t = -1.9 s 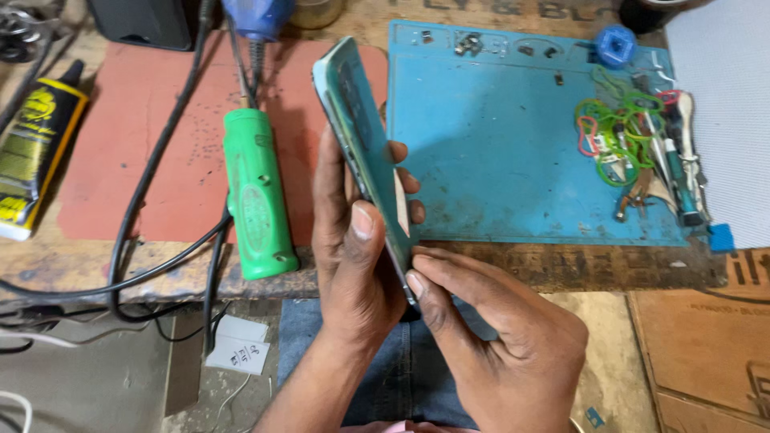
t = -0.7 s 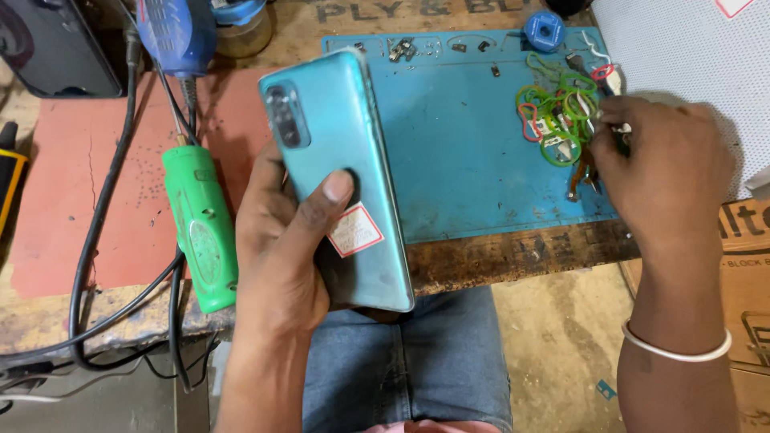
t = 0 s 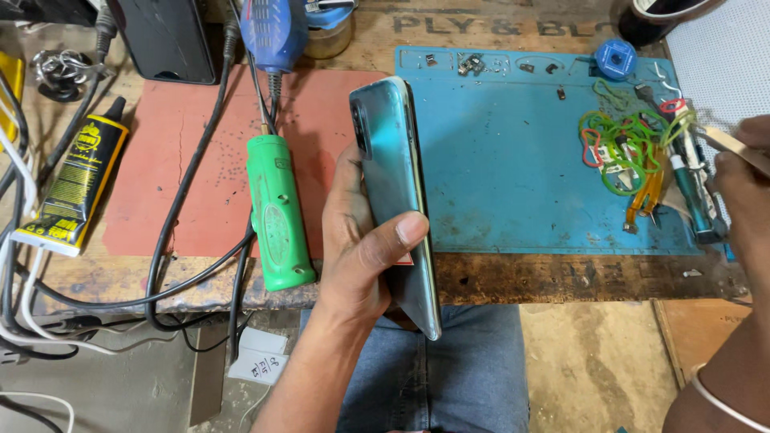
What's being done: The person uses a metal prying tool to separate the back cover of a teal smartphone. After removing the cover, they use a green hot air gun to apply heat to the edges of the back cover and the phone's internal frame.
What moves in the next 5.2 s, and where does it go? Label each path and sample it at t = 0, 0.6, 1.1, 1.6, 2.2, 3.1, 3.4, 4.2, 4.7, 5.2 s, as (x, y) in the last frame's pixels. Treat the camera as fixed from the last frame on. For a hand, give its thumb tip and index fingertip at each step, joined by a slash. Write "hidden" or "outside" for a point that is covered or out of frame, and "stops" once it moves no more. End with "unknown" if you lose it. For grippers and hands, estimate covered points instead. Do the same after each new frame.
teal smartphone body: (399, 207) (409, 210) (409, 210) (474, 201) (510, 224) (512, 223) (509, 219) (514, 225) (508, 225) (433, 183)
teal phone back cover: (395, 207) (405, 210) (404, 210) (470, 205) (500, 235) (504, 235) (501, 230) (508, 232) (504, 234) (428, 183)
metal tweezers: (736, 148) (708, 141) (567, 194) (616, 227) (653, 331) (642, 319) (633, 312) (660, 322) (663, 306) (581, 342)
green rubber band: (677, 126) (526, 187) stops
left hand: (427, 217)/(394, 131) (438, 233)/(401, 131) (438, 236)/(401, 146) (515, 240)/(421, 167) (522, 249)/(438, 200) (523, 251)/(441, 199) (526, 252)/(443, 202) (522, 247)/(446, 206) (523, 253)/(450, 200) (450, 167)/(426, 151)
right hand: (733, 159)/(731, 155) (702, 168)/(718, 161) (586, 184)/(591, 176) (579, 197)/(591, 175) (638, 284)/(640, 262) (646, 317)/(632, 268) (624, 320)/(634, 313) (657, 312)/(651, 287) (655, 303)/(660, 285) (538, 309)/(568, 299)

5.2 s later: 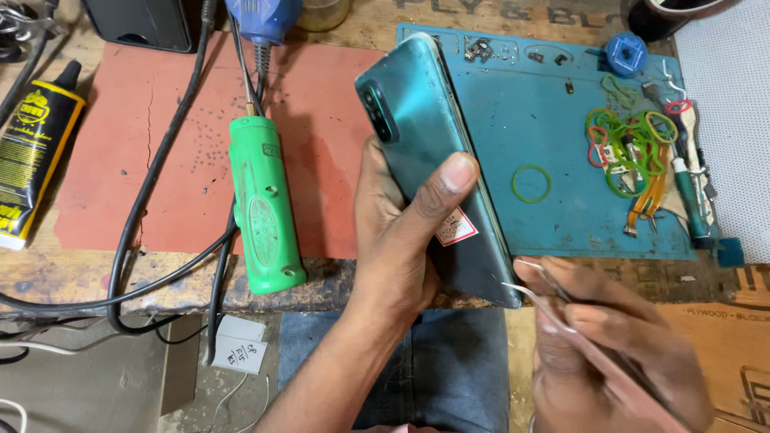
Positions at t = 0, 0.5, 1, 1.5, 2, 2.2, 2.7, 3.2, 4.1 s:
teal smartphone body: (439, 171) (436, 169) (436, 172) (453, 187) (410, 166) (409, 174) (408, 175) (404, 175) (412, 166)
teal phone back cover: (433, 171) (431, 169) (430, 171) (448, 186) (406, 168) (404, 176) (402, 177) (398, 177) (407, 169)
metal tweezers: (596, 355) (550, 353) (536, 353) (581, 371) (643, 379) (601, 388) (559, 376) (538, 374) (571, 365)
left hand: (464, 154)/(430, 133) (469, 164)/(421, 141) (481, 190)/(417, 144) (500, 203)/(442, 159) (415, 159)/(399, 138) (426, 169)/(393, 131) (424, 177)/(396, 140) (424, 168)/(387, 136) (447, 171)/(399, 140)
right hand: (547, 315)/(583, 307) (507, 313)/(542, 310) (513, 322)/(546, 320) (532, 350)/(554, 334) (577, 337)/(607, 331) (536, 355)/(554, 328) (508, 322)/(539, 325) (493, 329)/(527, 331) (511, 333)/(543, 320)

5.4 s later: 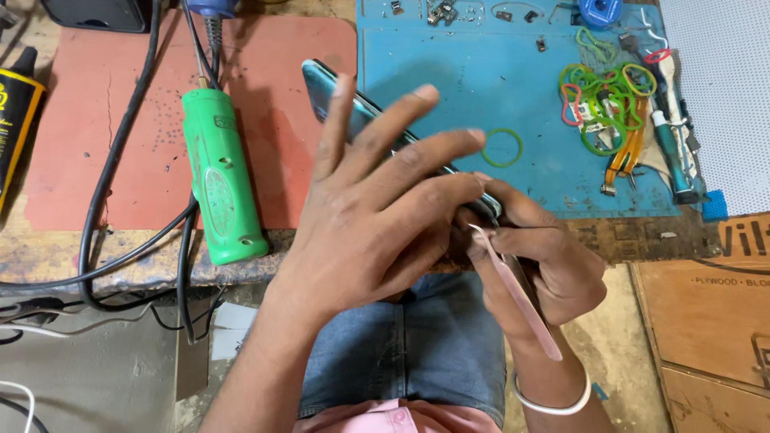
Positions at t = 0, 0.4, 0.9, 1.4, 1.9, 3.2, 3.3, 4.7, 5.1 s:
teal smartphone body: (399, 147) (404, 149) (424, 136) (435, 127) (427, 124) (486, 77) (468, 72) (458, 98) (454, 122)
teal phone back cover: (395, 154) (398, 156) (420, 142) (430, 133) (423, 128) (480, 109) (461, 114) (457, 143) (463, 176)
metal tweezers: (517, 292) (522, 289) (532, 285) (530, 283) (511, 287) (612, 138) (552, 153) hidden hidden
left hand: (442, 221)/(467, 185) (457, 241)/(482, 192) (528, 196)/(497, 181) (518, 171)/(505, 165) (516, 174)/(498, 176) (457, 140)/(478, 80) (462, 143)/(446, 92) (443, 154)/(416, 134) (440, 177)/(418, 148)
right hand: (471, 228)/(496, 235) (487, 251)/(506, 226) (503, 240)/(522, 229) (508, 238)/(530, 229) (495, 239)/(515, 228) (592, 184)/(602, 173) (564, 171)/(591, 133) (478, 152)/(563, 89) (474, 187)/(504, 156)

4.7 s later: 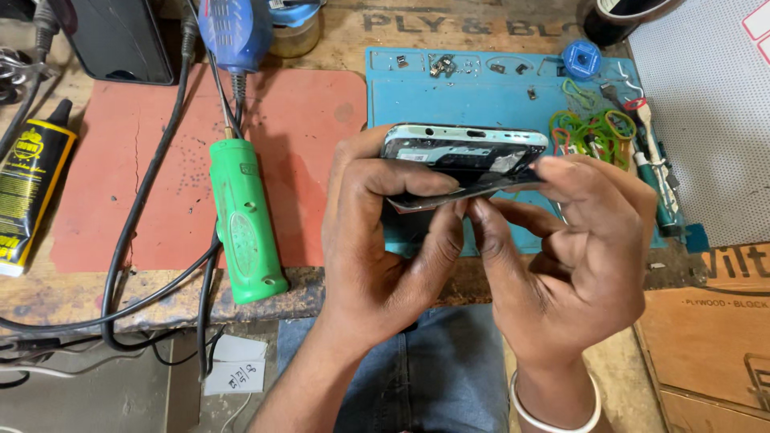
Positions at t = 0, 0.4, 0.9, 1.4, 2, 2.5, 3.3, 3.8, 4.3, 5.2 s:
teal smartphone body: (463, 156) (461, 175) (467, 169) (413, 170) (385, 157) (410, 146) (380, 163) (347, 188) (351, 220) (335, 224)
teal phone back cover: (463, 195) (469, 222) (452, 211) (358, 192) (329, 184) (414, 168) (426, 172) (391, 183) (465, 184) (519, 166)
left hand: (450, 203)/(427, 188) (448, 224)/(430, 201) (469, 227)/(423, 197) (423, 224)/(345, 158) (411, 200)/(343, 140) (325, 230)/(381, 150) (403, 253)/(306, 121) (396, 250)/(401, 147) (367, 235)/(393, 144) (337, 256)/(367, 141)
right hand: (481, 201)/(554, 152) (477, 228)/(503, 202) (459, 234)/(475, 232) (433, 286)/(446, 245) (431, 278)/(445, 247) (440, 234)/(476, 181) (404, 272)/(469, 178) (407, 283)/(431, 195) (495, 267)/(452, 213) (533, 246)/(517, 249)

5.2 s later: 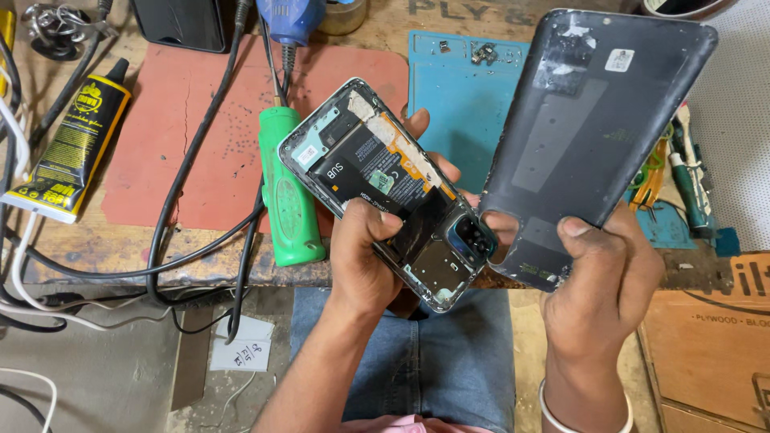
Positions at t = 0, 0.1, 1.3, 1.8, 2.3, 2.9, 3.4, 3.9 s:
teal smartphone body: (387, 192) (387, 191) (342, 197) (341, 192) (521, 222) (392, 210) (325, 152) (325, 152)
teal phone back cover: (590, 144) (591, 143) (678, 132) (460, 140) (460, 140) (460, 140) (460, 140) (470, 172)
green electric tool with metal rod: (289, 188) (289, 188) (289, 188) (289, 188) (289, 188) (271, 181) (241, 220) (698, 270)
left hand: (385, 225)/(418, 118) (390, 223)/(418, 118) (335, 228)/(348, 119) (336, 209)/(334, 118) (501, 412)/(474, 206) (297, 201)/(222, 149) (278, 250)/(185, 182) (427, 173)/(481, 93)
right hand: (583, 232)/(563, 235) (576, 222)/(561, 219) (696, 184)/(688, 177) (566, 136)/(588, 110) (602, 128)/(618, 88) (396, 117)/(409, 102) (369, 93)/(374, 67) outside/(653, 240)

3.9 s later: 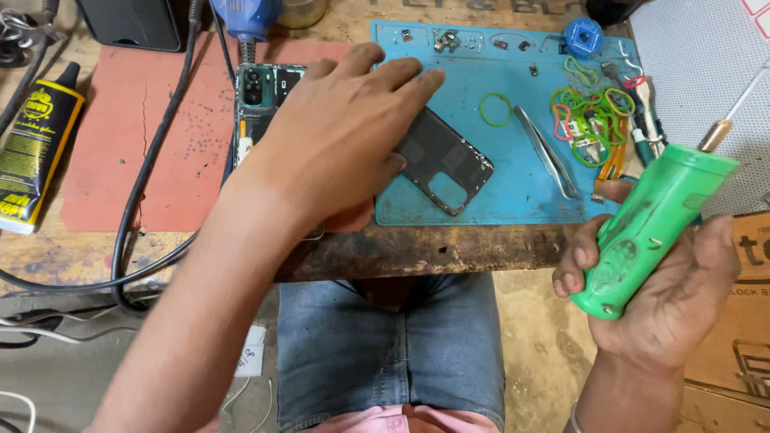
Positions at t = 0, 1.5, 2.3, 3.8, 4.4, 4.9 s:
teal phone back cover: (427, 150) (350, 113) (348, 119) (356, 115) (350, 116) (345, 117)
green electric tool with metal rod: (650, 231) (571, 304) (573, 307) (556, 285) (549, 285) (557, 301)
left hand: (389, 156)/(433, 73) (267, 136)/(390, 78) (266, 142)/(385, 74) (282, 139)/(403, 89) (273, 145)/(390, 86) (270, 148)/(387, 87)
right hand: (717, 226)/(607, 206) (557, 313)/(576, 273) (562, 316)/(575, 273) (547, 290)/(568, 259) (542, 293)/(556, 258) (549, 311)/(561, 275)

